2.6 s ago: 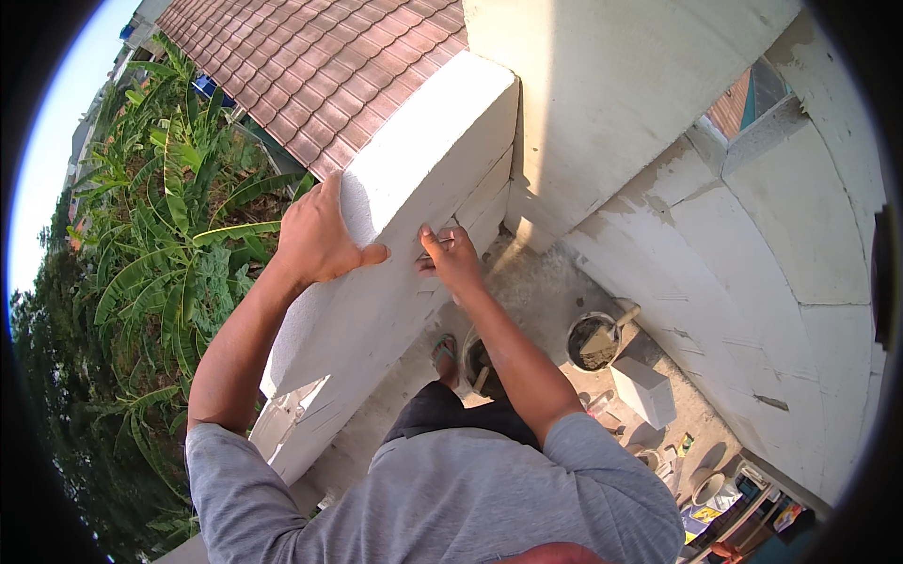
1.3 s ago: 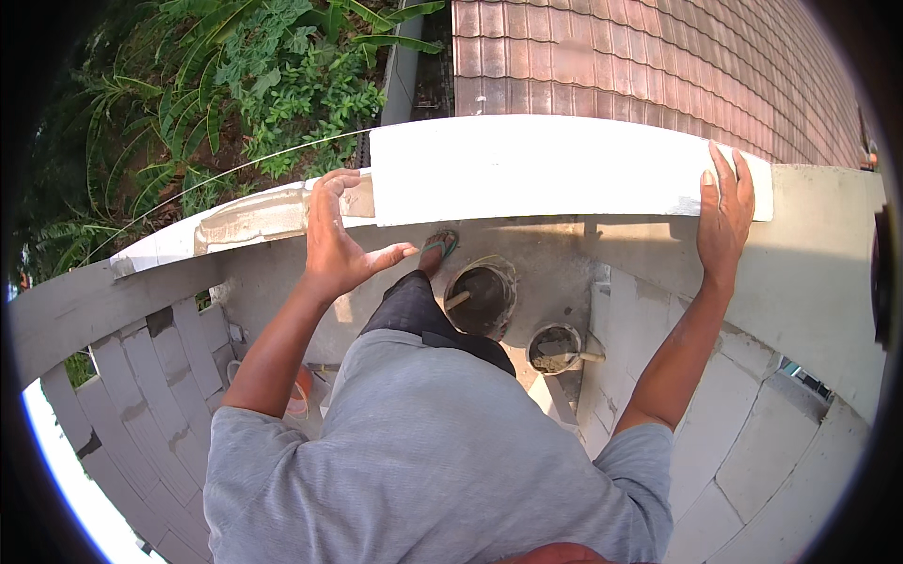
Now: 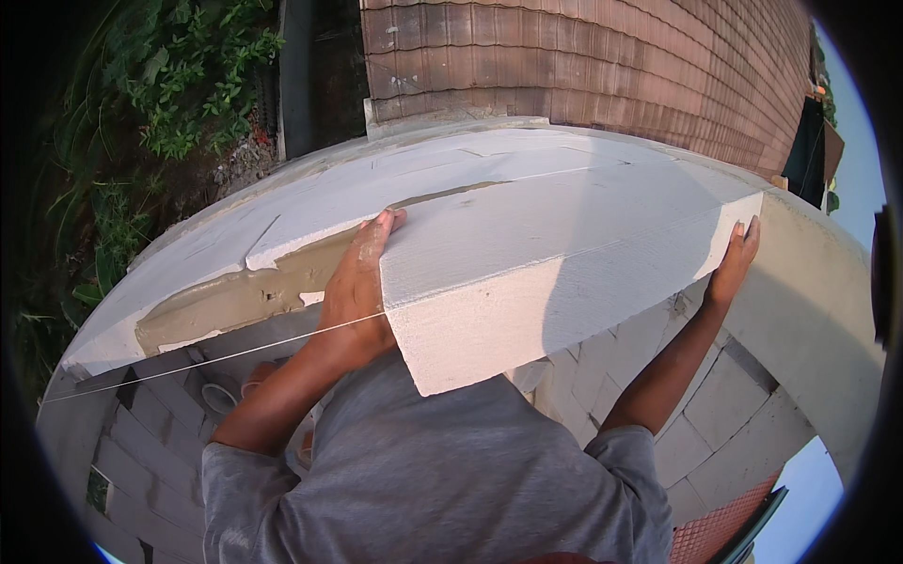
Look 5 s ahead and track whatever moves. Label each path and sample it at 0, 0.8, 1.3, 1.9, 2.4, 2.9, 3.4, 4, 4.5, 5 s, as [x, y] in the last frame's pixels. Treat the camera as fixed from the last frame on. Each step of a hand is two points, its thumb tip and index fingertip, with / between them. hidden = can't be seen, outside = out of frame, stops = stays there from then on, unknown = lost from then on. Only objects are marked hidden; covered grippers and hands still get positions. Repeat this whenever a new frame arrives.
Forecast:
white aerated concrete block: [550, 275] [588, 234] [593, 237] [617, 245] [554, 243] [574, 281] [577, 287] [616, 261] [620, 251] [601, 256]
left hand: [431, 306]/[385, 208] [416, 290]/[378, 209] [398, 278]/[370, 214] [386, 300]/[382, 218] [222, 273]/[224, 160] [365, 277]/[354, 130] [368, 290]/[362, 135] [370, 275]/[381, 142] [372, 281]/[374, 142] [355, 280]/[366, 148]
right hand: [741, 226]/[755, 219] [721, 216]/[748, 218] [751, 233]/[756, 234] [756, 210]/[738, 240] [760, 208]/[745, 240] [765, 218]/[747, 249] [763, 220]/[743, 250] [734, 219]/[717, 255] [778, 319]/[767, 302] [743, 235]/[729, 210]

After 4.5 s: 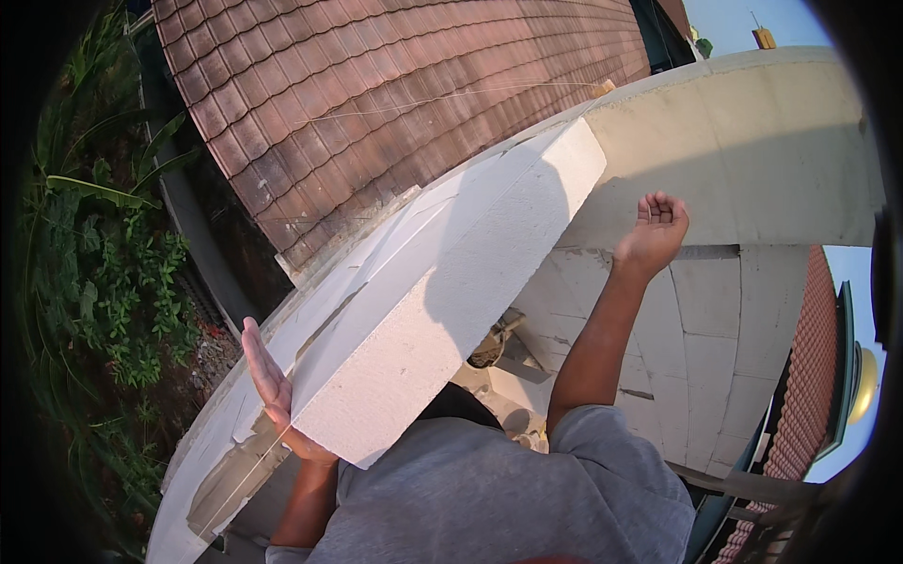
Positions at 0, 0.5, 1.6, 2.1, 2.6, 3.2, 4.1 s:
white aerated concrete block: [444, 289] [457, 307] [454, 311] [454, 335] [452, 335] [449, 302] [440, 304]
left hand: [273, 414]/[246, 330] [267, 418]/[247, 333] [272, 406]/[242, 329] [280, 419]/[246, 326] [280, 438]/[248, 327] [279, 397]/[270, 323] [278, 410]/[286, 328]
right hand: [674, 203]/[655, 199] [592, 166]/[569, 157] [636, 136]/[627, 173] [600, 121]/[602, 151] [612, 122]/[612, 159] [511, 192]/[521, 231] [582, 137]/[585, 166]

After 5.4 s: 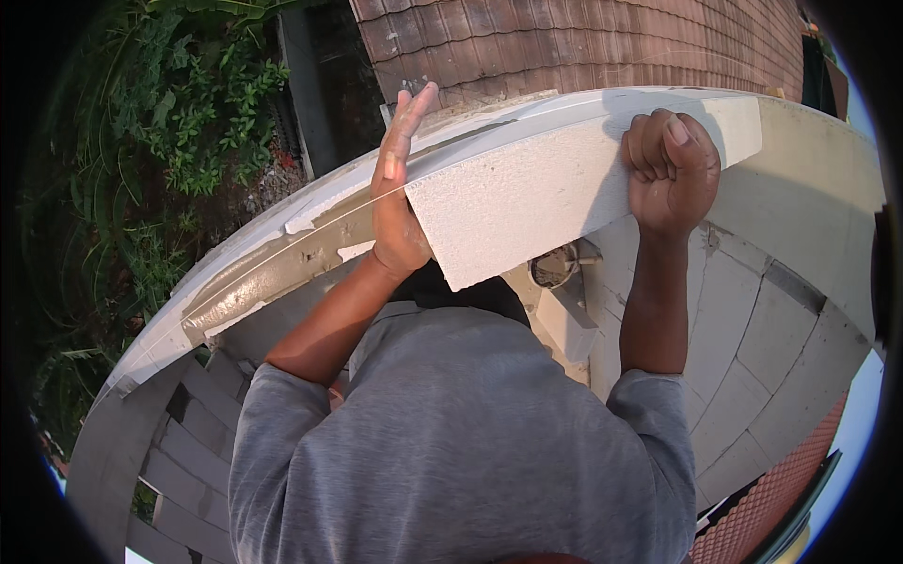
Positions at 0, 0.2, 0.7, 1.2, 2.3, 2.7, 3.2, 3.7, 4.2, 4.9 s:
white aerated concrete block: [564, 183] [565, 172] [532, 184] stops
wooden-handled steel trowel: hidden hidden [486, 261] [459, 237] [483, 306] [483, 279] [496, 370] [547, 329] [573, 297] [716, 36]
left hand: [437, 170]/[436, 101] [380, 176]/[388, 105] [410, 342]/[397, 319] [410, 260]/[400, 249] [436, 220]/[426, 221] [438, 218]/[428, 219] [404, 279]/[395, 270] [310, 321]/[303, 319] [320, 298]/[322, 289] [326, 364]/[324, 358]
right hand: [681, 130]/[677, 170] [722, 213]/[700, 236] [501, 293]/[500, 296] [453, 245]/[452, 248] [482, 315]/[488, 308] [481, 285]/[476, 295] [490, 372]/[484, 377] [538, 335]/[533, 337] [567, 305]/[560, 302] [731, 43]/[740, 45]

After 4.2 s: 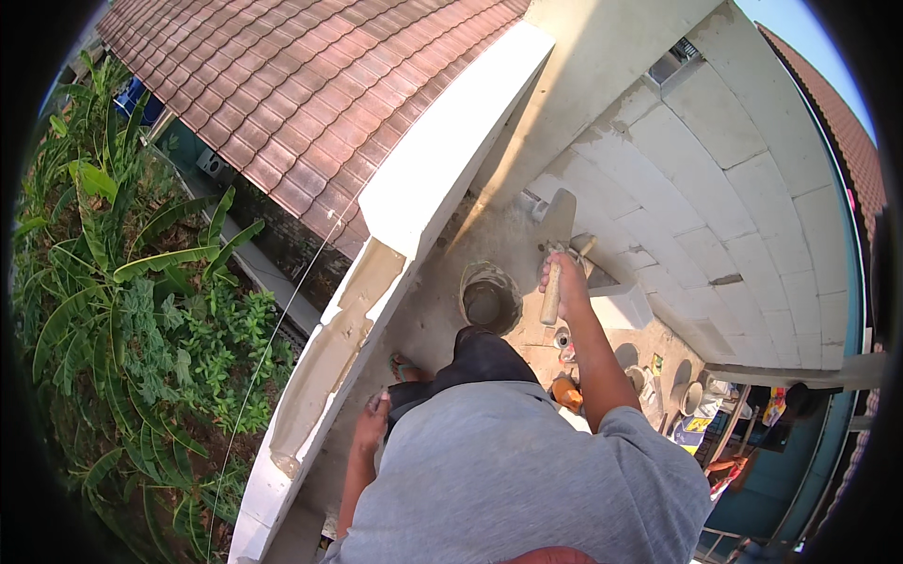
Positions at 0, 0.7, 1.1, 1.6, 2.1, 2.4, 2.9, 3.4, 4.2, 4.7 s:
white aerated concrete block: [451, 141] [451, 141] [451, 141] [451, 141] [451, 141] [451, 141] [451, 141] [451, 141] [425, 173] [402, 205]
wooden-handled steel trowel: [556, 245] [469, 22] [477, 69] [419, 83] [433, 135] [416, 164] [383, 216] [431, 115] [514, 312] [518, 330]
left hand: [386, 396]/[387, 396] [433, 469]/[429, 468] [453, 463]/[452, 461] [461, 461]/[461, 457] [472, 460]/[471, 455] [475, 460]/[472, 454] [455, 458]/[451, 451] [384, 412]/[378, 400] [428, 246]/[373, 202] [403, 248]/[381, 230]
right hand: [558, 254]/[553, 259] [474, 16]/[482, 11] [475, 57]/[483, 52] [423, 79]/[431, 72] [428, 115]/[440, 110] [408, 142]/[420, 137] [373, 191]/[389, 181] [445, 103]/[461, 127] [519, 306]/[506, 306] [496, 338]/[502, 338]

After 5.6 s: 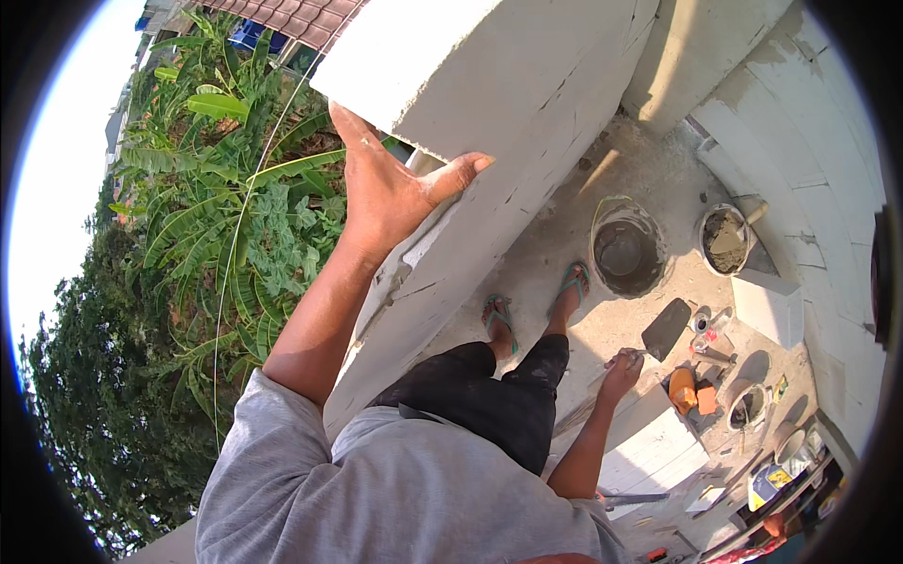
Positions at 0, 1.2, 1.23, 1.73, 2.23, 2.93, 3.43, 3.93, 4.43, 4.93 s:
white aerated concrete block: [459, 70] [460, 73] [461, 74] [456, 77] [456, 81] [476, 31] [496, 22] outside outside outside
wooden-handled steel trowel: [653, 343] [628, 211] [632, 210] [636, 217] [637, 212] [659, 200] [612, 99] [549, 168] [648, 277] [683, 298]
left hand: [473, 155]/[396, 94] [486, 161]/[397, 97] [485, 161]/[396, 97] [484, 159]/[391, 93] [483, 162]/[393, 90] [483, 160]/[391, 91] [479, 164]/[413, 104] [482, 163]/[399, 98] [504, 164]/[422, 98] [514, 169]/[429, 89]
right hand: [626, 351]/[624, 352] [625, 204]/[607, 178] [627, 204]/[609, 179] [626, 206]/[609, 180] [630, 201]/[609, 175] [637, 188]/[617, 177] [596, 122]/[590, 132] [535, 198]/[527, 208] [647, 290]/[637, 302] [689, 301]/[678, 312]

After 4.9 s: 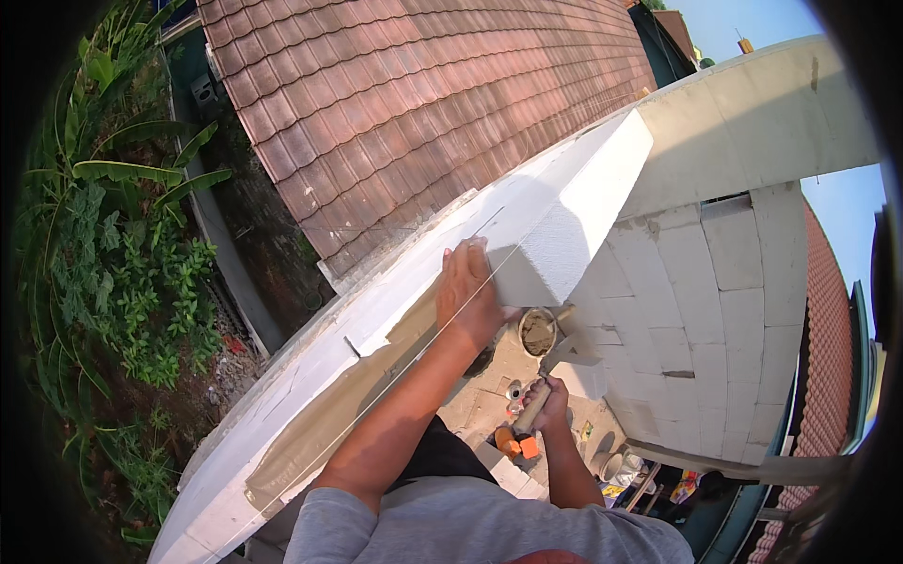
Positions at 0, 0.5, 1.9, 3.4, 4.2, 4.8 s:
wooden-handled steel trowel: [546, 375] [543, 376] [618, 95] [564, 142] [457, 227] [612, 331]
left hand: [512, 307]/[482, 240] [518, 306]/[485, 236] [400, 482]/[421, 480] [403, 486]/[411, 486] [383, 505]/[389, 506] [323, 492]/[324, 489]
right hand: [550, 377]/[543, 384] [550, 375]/[544, 383] [622, 85]/[626, 83] [570, 125]/[582, 122] [474, 187]/[492, 188] [631, 345]/[612, 347]

